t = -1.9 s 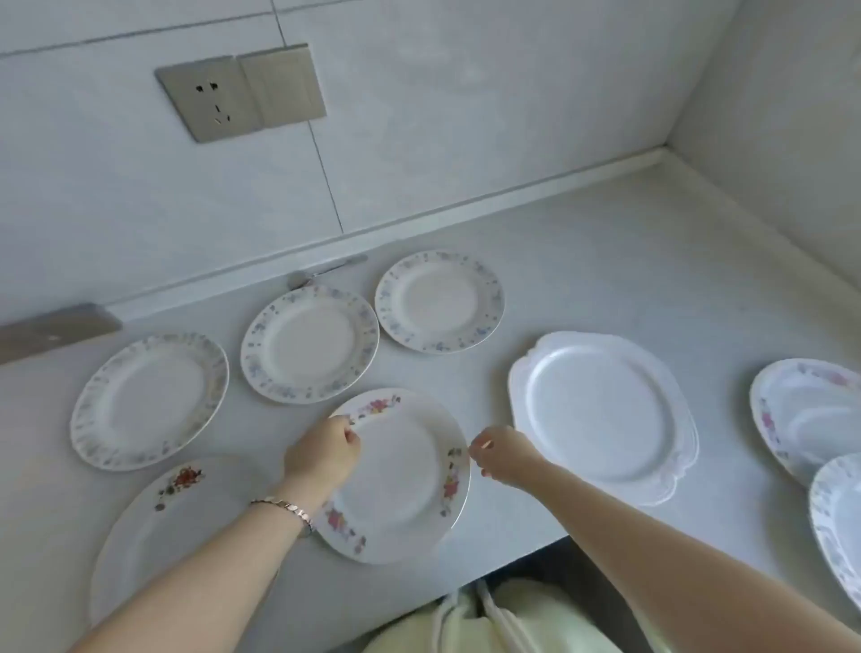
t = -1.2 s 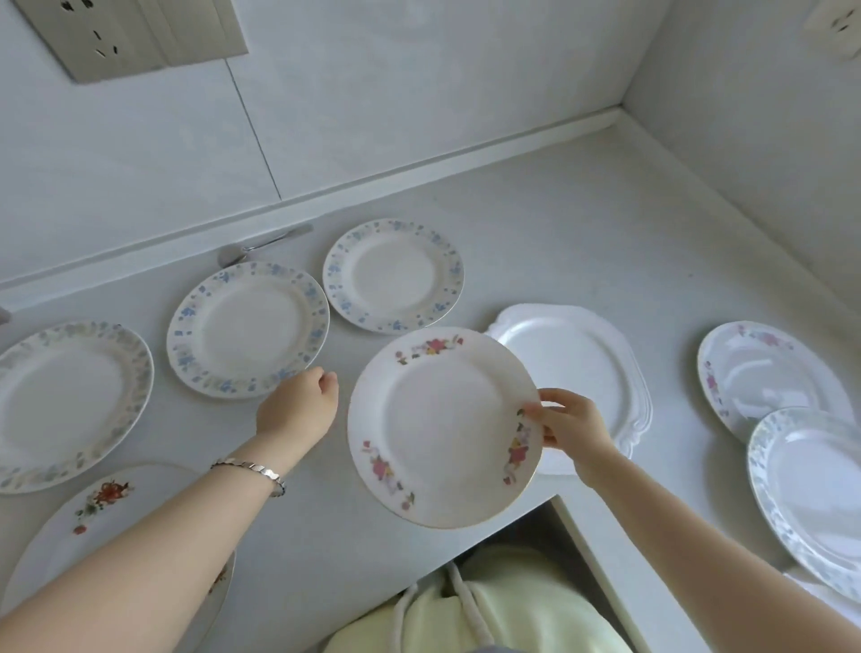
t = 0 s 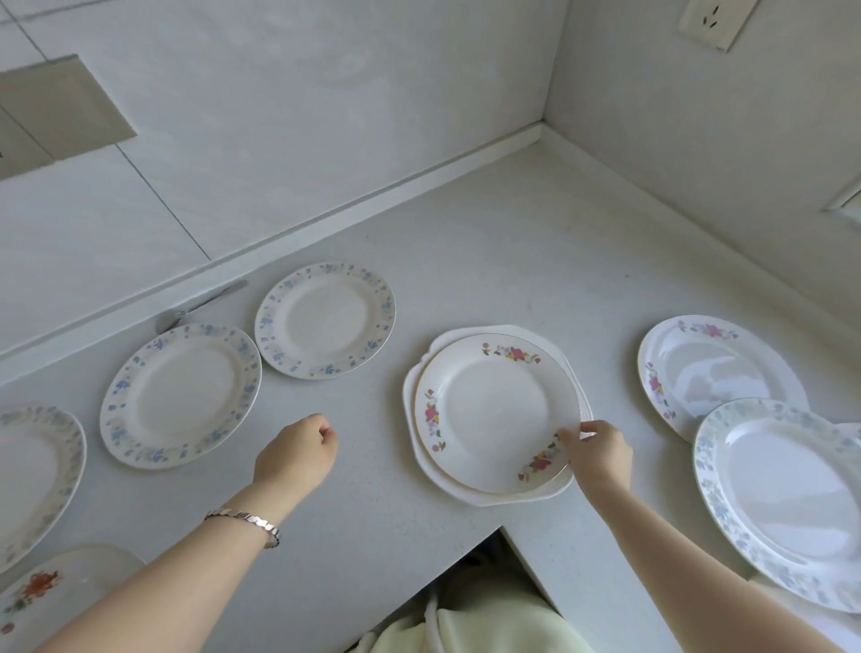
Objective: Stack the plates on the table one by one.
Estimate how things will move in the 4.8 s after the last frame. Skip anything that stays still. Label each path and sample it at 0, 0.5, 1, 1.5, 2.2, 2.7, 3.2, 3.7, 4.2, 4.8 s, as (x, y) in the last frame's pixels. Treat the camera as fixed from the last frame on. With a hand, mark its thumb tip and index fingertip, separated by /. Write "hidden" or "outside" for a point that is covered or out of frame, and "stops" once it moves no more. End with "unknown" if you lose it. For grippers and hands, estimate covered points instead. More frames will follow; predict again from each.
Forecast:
plate with blue floral rim: (326, 319) (326, 319) (324, 316) (428, 371) (490, 421) (500, 409) (501, 408) stops
left hand: (319, 427)/(323, 438) (325, 429)/(332, 434) (324, 362)/(321, 352) (370, 421)/(372, 405) (427, 448)/(420, 448) (434, 431)/(431, 445) (457, 448)/(450, 462) (377, 446)/(386, 460) (277, 476)/(288, 482) (54, 561)/(64, 566)
right hand: (564, 430)/(575, 429) (569, 404)/(580, 395) (581, 403)/(564, 398) (632, 435)/(612, 425) (643, 445)/(623, 432) (632, 446)/(612, 434) (623, 443)/(605, 432) (585, 411)/(567, 415) (419, 418)/(413, 419) (211, 422)/(226, 423)

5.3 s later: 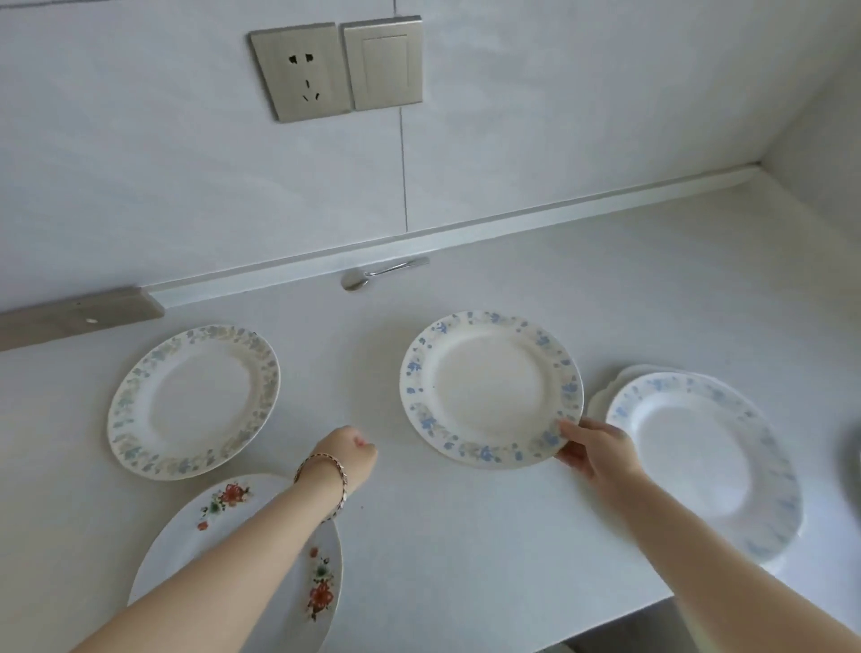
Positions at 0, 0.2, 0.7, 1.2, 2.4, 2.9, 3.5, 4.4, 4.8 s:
plate with blue floral rim: (492, 389) (632, 428) (715, 475) (673, 463) (701, 439) (701, 439) (701, 439) hidden hidden
white plate with red-orange flowers: (242, 579) (242, 579) (242, 579) (242, 579) (252, 590) (340, 544) (683, 492) (679, 463) (709, 457)
left hand: (363, 448)/(363, 455) (454, 445)/(457, 451) (534, 452)/(545, 456) (515, 451)/(531, 456) (172, 522)/(167, 554) (257, 459)/(253, 490) (599, 420)/(606, 457) (649, 450)/(597, 424) (617, 439)/(572, 431)
right hand: (558, 429)/(550, 423) (719, 481)/(713, 475) (820, 550)/(806, 539) (790, 537)/(790, 522) (378, 481)/(378, 466) (504, 472)/(494, 465) (826, 525)/(803, 504) outside/(846, 505) (774, 481)/(749, 464)

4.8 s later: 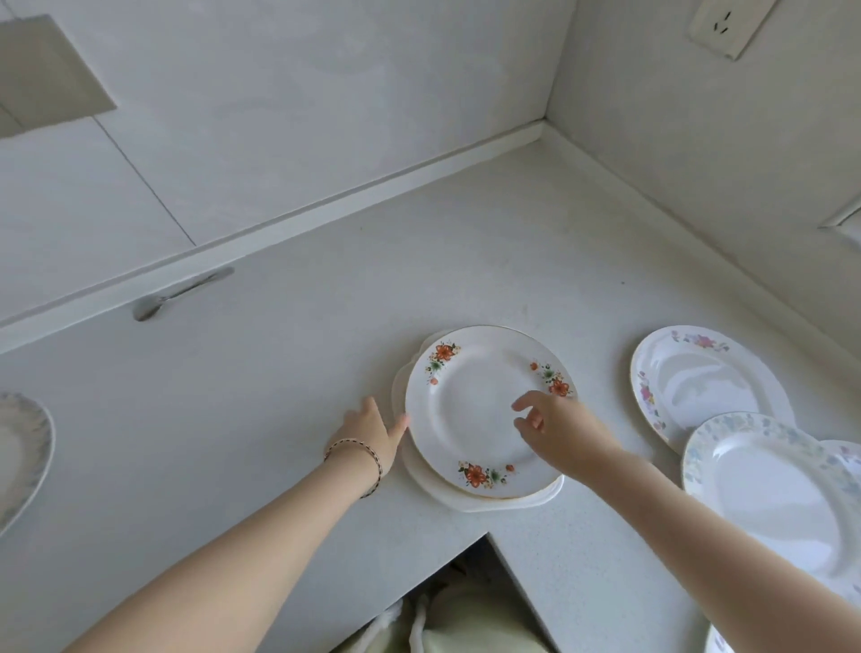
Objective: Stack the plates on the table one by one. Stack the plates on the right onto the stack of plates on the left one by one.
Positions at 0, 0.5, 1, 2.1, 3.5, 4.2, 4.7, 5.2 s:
plate with grey-green floral rim: (11, 458) (11, 458) (19, 478) (458, 396) (433, 393) (433, 393) (433, 393) hidden
plate with pale blue-green floral rim: (780, 509) (780, 509) (780, 509) (780, 509) (782, 514) (772, 500) (541, 426) (490, 410)
left hand: (401, 410)/(370, 412) (12, 560)/(21, 559) outside (410, 446)/(412, 429) (600, 406)/(595, 417) (519, 393)/(516, 407) (385, 387)/(392, 400) (374, 374)/(382, 382)
right hand: (517, 414)/(508, 403) (174, 457)/(181, 453) (120, 464)/(131, 461) (580, 447)/(565, 440) (831, 582)/outside (826, 574)/(840, 573) (609, 453)/(618, 450) (556, 438)/(571, 431)

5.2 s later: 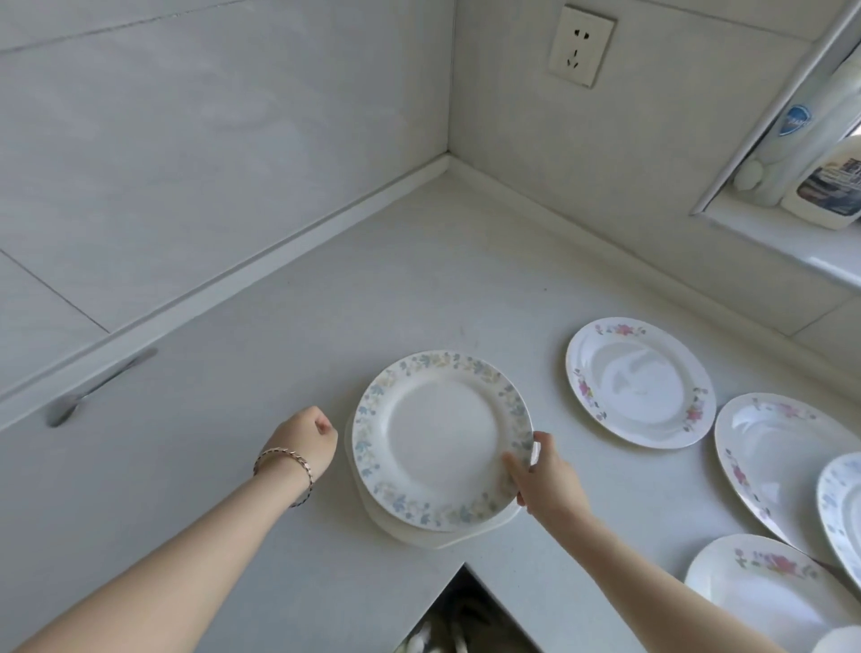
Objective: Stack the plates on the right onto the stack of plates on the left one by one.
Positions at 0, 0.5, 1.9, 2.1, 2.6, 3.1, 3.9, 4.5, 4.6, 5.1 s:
white plate with pink flowers: (639, 381) (639, 381) (461, 436) (446, 436) (441, 436) (405, 416) stops
white plate with pink flowers: (841, 642) (841, 642) (841, 642) (841, 642) (841, 642) (841, 642) outside outside outside (732, 549)
left hand: (321, 429)/(329, 437) (378, 398)/(382, 402) (319, 449)/(329, 450) (322, 448)/(333, 448) (340, 427)/(348, 427) (529, 447)/(528, 461) (718, 580)/(728, 604) (715, 572)/(734, 599) (707, 560)/(725, 587) (482, 428)/(488, 439)
right hand: (509, 452)/(523, 441) (611, 429)/(609, 434) (525, 480)/(521, 456) (513, 479)/(523, 442) (501, 456)/(526, 454) (622, 566)/(616, 554) outside outside outside (774, 522)/(760, 524)

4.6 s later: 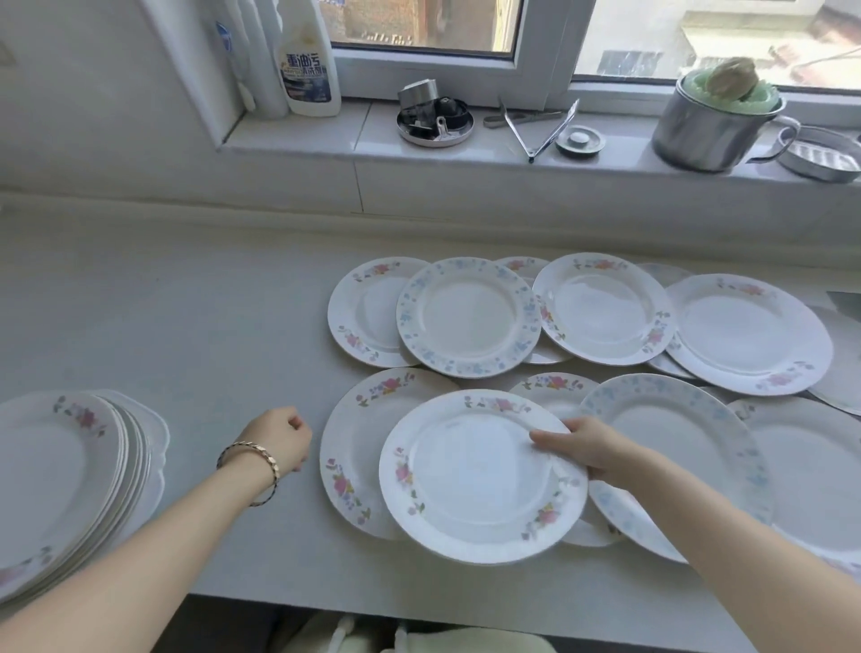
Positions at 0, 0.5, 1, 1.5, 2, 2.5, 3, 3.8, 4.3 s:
white plate with pink flowers: (483, 475) (147, 432) outside outside stops
plate with blue floral rim: (468, 316) (468, 316) (468, 316) (468, 316) (468, 316) (468, 316) (472, 320) (114, 440) (39, 471)
left hand: (297, 427)/(303, 439) outside/(12, 475) outside outside outside (241, 408)/(245, 419) (281, 406)/(282, 419) outside outside
right hand: (525, 435)/(529, 441) (264, 375)/(272, 381) (93, 430)/(112, 428) (85, 445)/(125, 451) (164, 444)/(187, 439) (466, 384)/(472, 395) (496, 362)/(503, 352) (181, 393)/(172, 409) (103, 440)/(93, 454)

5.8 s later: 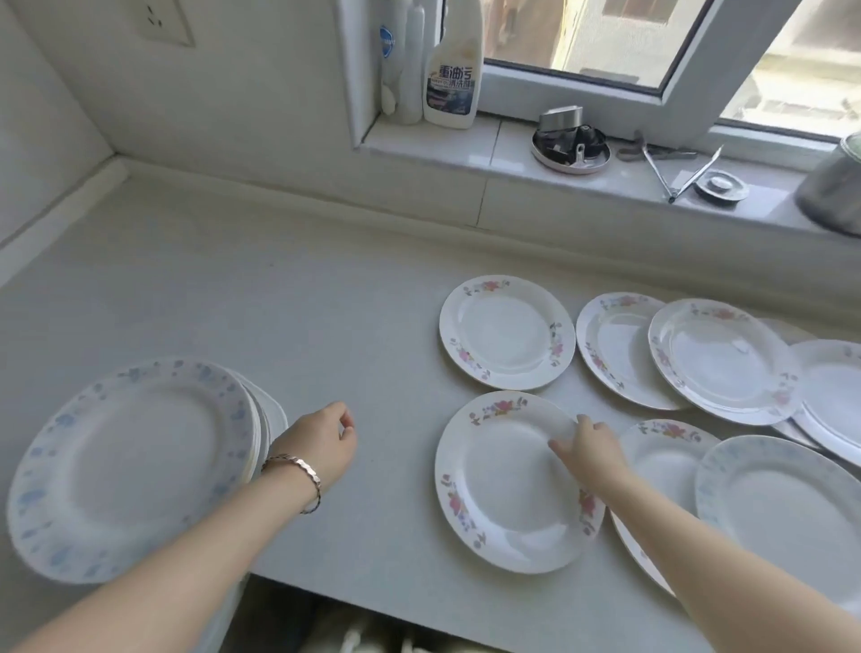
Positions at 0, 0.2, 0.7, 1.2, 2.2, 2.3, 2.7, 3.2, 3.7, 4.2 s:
white plate with pink flowers: (519, 481) (520, 482) (480, 453) (228, 435) (146, 463) (131, 467) stops
white plate with pink flowers: (507, 331) (507, 331) (507, 331) (507, 331) (507, 331) (507, 331) (507, 331) (511, 329) (467, 327) (215, 421)
left hand: (341, 425)/(349, 430) (339, 433)/(347, 438) (280, 429)/(290, 433) (21, 512)/(36, 516) (13, 498)/(25, 498) (63, 471)/(71, 473) (303, 398)/(310, 402) (379, 386)/(387, 393) (312, 390)/(321, 394) (42, 483)/(57, 480)
right hand: (554, 438)/(580, 427) (546, 426)/(576, 436) (524, 388)/(539, 413) (290, 369)/(309, 392) (220, 408)/(252, 383) (244, 424)/(268, 408) (480, 419)/(477, 424) (538, 369)/(540, 377) (523, 361)/(520, 346) (303, 397)/(293, 381)

